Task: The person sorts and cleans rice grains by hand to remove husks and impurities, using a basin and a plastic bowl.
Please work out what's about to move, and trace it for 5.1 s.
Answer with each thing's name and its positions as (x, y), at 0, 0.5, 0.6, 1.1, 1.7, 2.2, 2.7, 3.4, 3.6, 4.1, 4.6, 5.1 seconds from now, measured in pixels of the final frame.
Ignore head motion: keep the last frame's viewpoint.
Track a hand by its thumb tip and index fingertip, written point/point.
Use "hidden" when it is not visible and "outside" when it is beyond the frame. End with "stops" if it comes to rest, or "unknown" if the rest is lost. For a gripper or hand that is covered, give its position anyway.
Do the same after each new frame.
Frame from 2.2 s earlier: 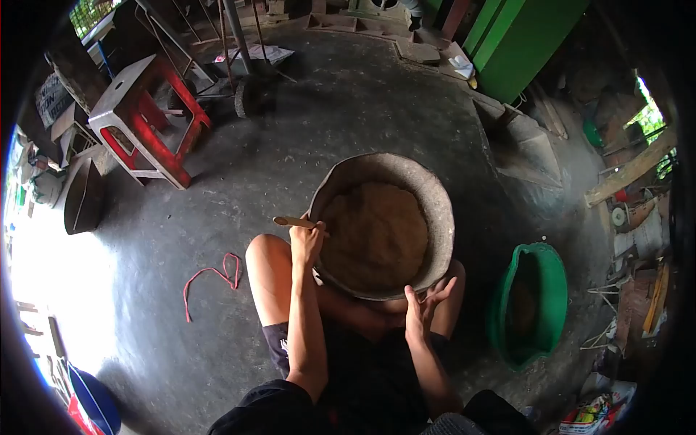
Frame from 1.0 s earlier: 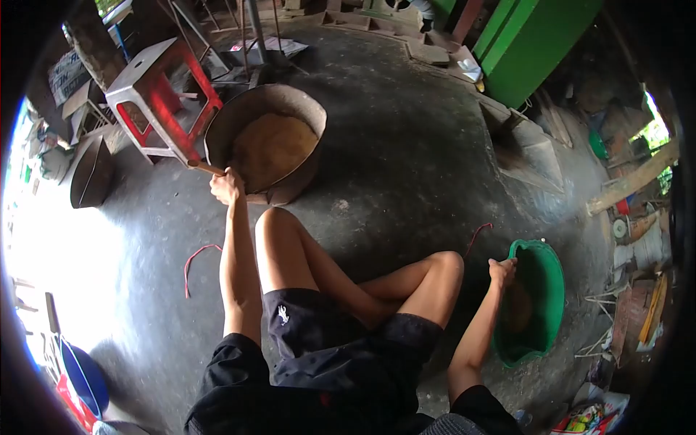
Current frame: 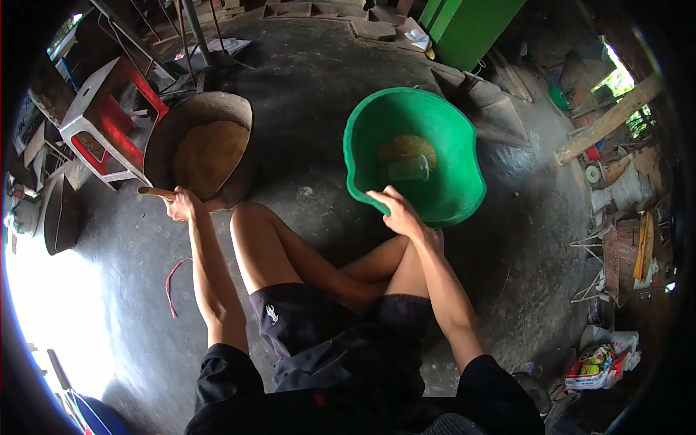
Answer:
wooden stirring paddle: (163, 194) (158, 185) (158, 183) (141, 178) stops
green plastic basin: (413, 157) (387, 166) (386, 164) (386, 179) (373, 179) (355, 188) (362, 184) (347, 193) stops
clear plastic cup: (409, 169) (378, 177) (379, 175) (382, 196) (371, 193) (347, 214) (359, 207) (362, 215) (360, 214) (349, 205) (351, 184) (358, 200)
left hand: (176, 190)/(170, 190) (172, 185)/(165, 191) (172, 182)/(164, 191) (162, 172)/(158, 185) (365, 204)/(371, 191) (345, 253)/(328, 243) (349, 275)/(357, 257) (349, 223)/(345, 212) (352, 250)/(356, 238) (351, 242)/(355, 228) stops
right hand: (389, 212)/(370, 193) (384, 237)/(361, 225) (382, 234)/(357, 224) (374, 250)/(353, 237) (381, 198)/(387, 177) (345, 230)/(343, 225) (356, 222)/(355, 217) (354, 235)/(355, 236) (356, 235)/(357, 230) (346, 226)/(344, 198) (354, 198)/(355, 196) (362, 219)/(364, 220)

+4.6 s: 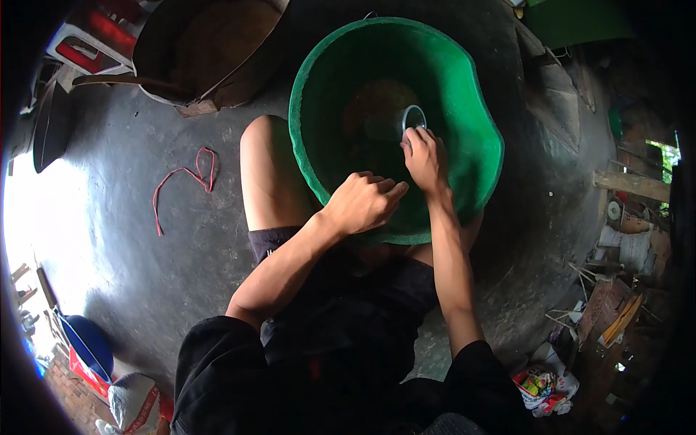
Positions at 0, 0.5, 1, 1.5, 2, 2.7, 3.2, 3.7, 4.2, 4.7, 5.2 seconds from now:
clear plastic cup: (407, 123) (408, 144) (412, 146) stops
handful of rice grains: hidden hidden hidden hidden hidden hidden hidden (379, 194) (384, 196) (385, 168) (412, 180)
left hand: (392, 199)/(402, 185) (393, 199)/(401, 185) (388, 192)/(400, 176) (375, 179)/(385, 164) (363, 161)/(375, 152) (366, 160)/(377, 151) (318, 130)/(337, 128) (372, 173)/(373, 183) (379, 160)/(410, 158) (378, 140)/(402, 132) (398, 140)/(433, 131)
right hand: (405, 141)/(407, 140) (405, 168)/(407, 169) (373, 108)/(379, 101) (343, 110)/(346, 101) (353, 114)/(358, 103) (342, 141)/(347, 138) (348, 147)/(354, 161) (383, 157)/(379, 181) (397, 175)/(383, 174) (420, 170)/(420, 126) (415, 192)/(421, 161)

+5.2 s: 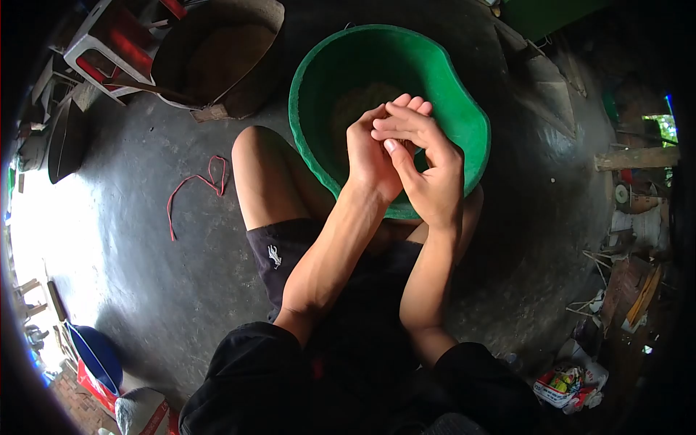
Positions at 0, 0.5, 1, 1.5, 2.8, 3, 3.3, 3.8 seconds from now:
handful of rice grains: (395, 142) (404, 137) (412, 138) (415, 140) (366, 118) (387, 125) (390, 127) (393, 127)
left hand: (377, 109)/(405, 98) (396, 107)/(428, 100) (400, 107)/(428, 105) (409, 110)/(438, 106) (355, 90)/(380, 79) (376, 96)/(403, 88) (384, 99)/(410, 91) (386, 99)/(412, 91)
right hand: (392, 139)/(390, 109) (416, 144)/(416, 106) (413, 135)/(422, 100) (444, 139)/(440, 113) (450, 128)/(448, 118) (431, 136)/(434, 113) (411, 147)/(411, 126) (410, 134)/(410, 130)

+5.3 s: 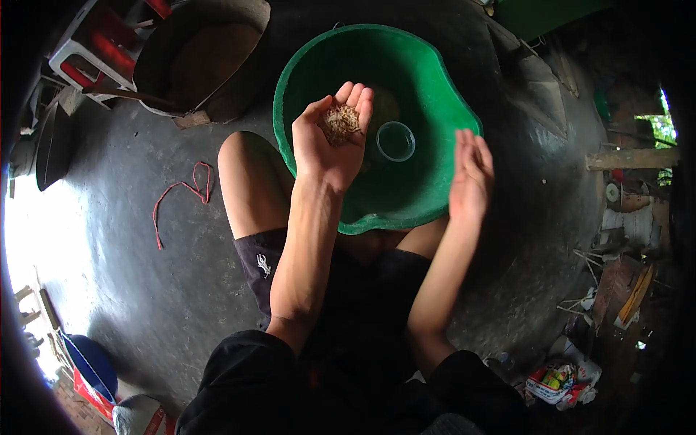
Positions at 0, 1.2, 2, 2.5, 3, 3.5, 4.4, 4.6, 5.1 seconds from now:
handful of rice grains: (339, 124) (358, 129) (384, 141) (386, 142) (386, 141) (372, 135) (349, 126) (364, 129) (387, 138)
left hand: (326, 98)/(348, 83) (344, 100)/(373, 88) (372, 110)/(402, 102) (380, 115)/(412, 108) (377, 112)/(406, 105) unknown
right hand: (472, 146)/(475, 134) (475, 208)/(474, 219) (413, 160)/(413, 146) (412, 163)/(408, 147) (414, 151)/(419, 146) (436, 145)/(434, 138) (478, 200)/(472, 212) (506, 172)/(501, 185) (399, 162)/(396, 144)

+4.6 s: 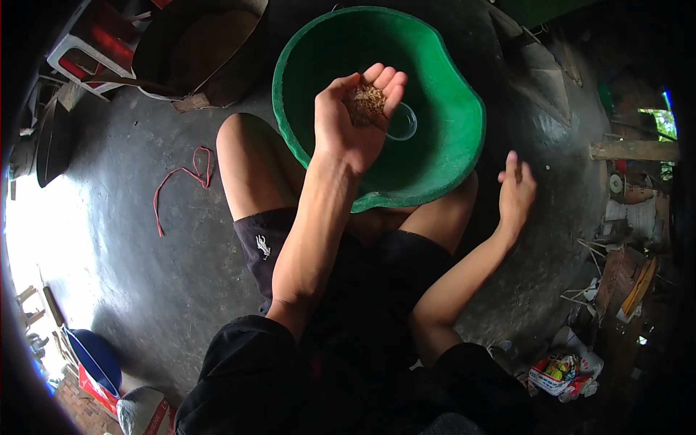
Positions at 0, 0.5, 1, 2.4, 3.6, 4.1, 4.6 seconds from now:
handful of rice grains: (364, 103) (388, 111) (390, 114) (338, 99) (393, 113) (393, 114) (362, 103)
left hand: (352, 76)/(376, 65) (379, 87)/(409, 78) (381, 88)/(409, 82) (330, 77)/(349, 62) (386, 88)/(416, 81) (388, 87)/(415, 81) (350, 76)/(376, 67)
right hand: (510, 151)/(505, 165) (401, 133)/(397, 115) (405, 125)/(403, 117) (498, 163)/(497, 157) (405, 136)/(405, 115) (404, 126)/(404, 118) (427, 111)/(419, 101)

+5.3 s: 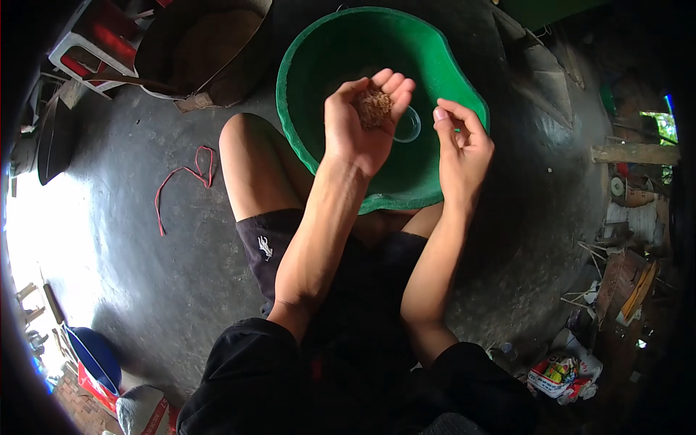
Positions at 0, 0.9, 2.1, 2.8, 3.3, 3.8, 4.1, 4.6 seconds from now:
handful of rice grains: (373, 108) (397, 111) (356, 101) (400, 106) (399, 107) (397, 115) (397, 114) (345, 98)
left hand: (361, 80)/(387, 71) (392, 89)/(423, 80) (344, 78)/(371, 64) (388, 86)/(427, 79) (390, 86)/(429, 82) (387, 88)/(423, 81) (384, 87)/(420, 80) (331, 75)/(360, 60)
right hand: (440, 111)/(439, 103) (408, 127)/(407, 117) (426, 118)/(427, 116) (404, 140)/(399, 120) (400, 132)/(400, 121) (427, 119)/(416, 113) (430, 117)/(418, 110) (427, 116)/(428, 114)

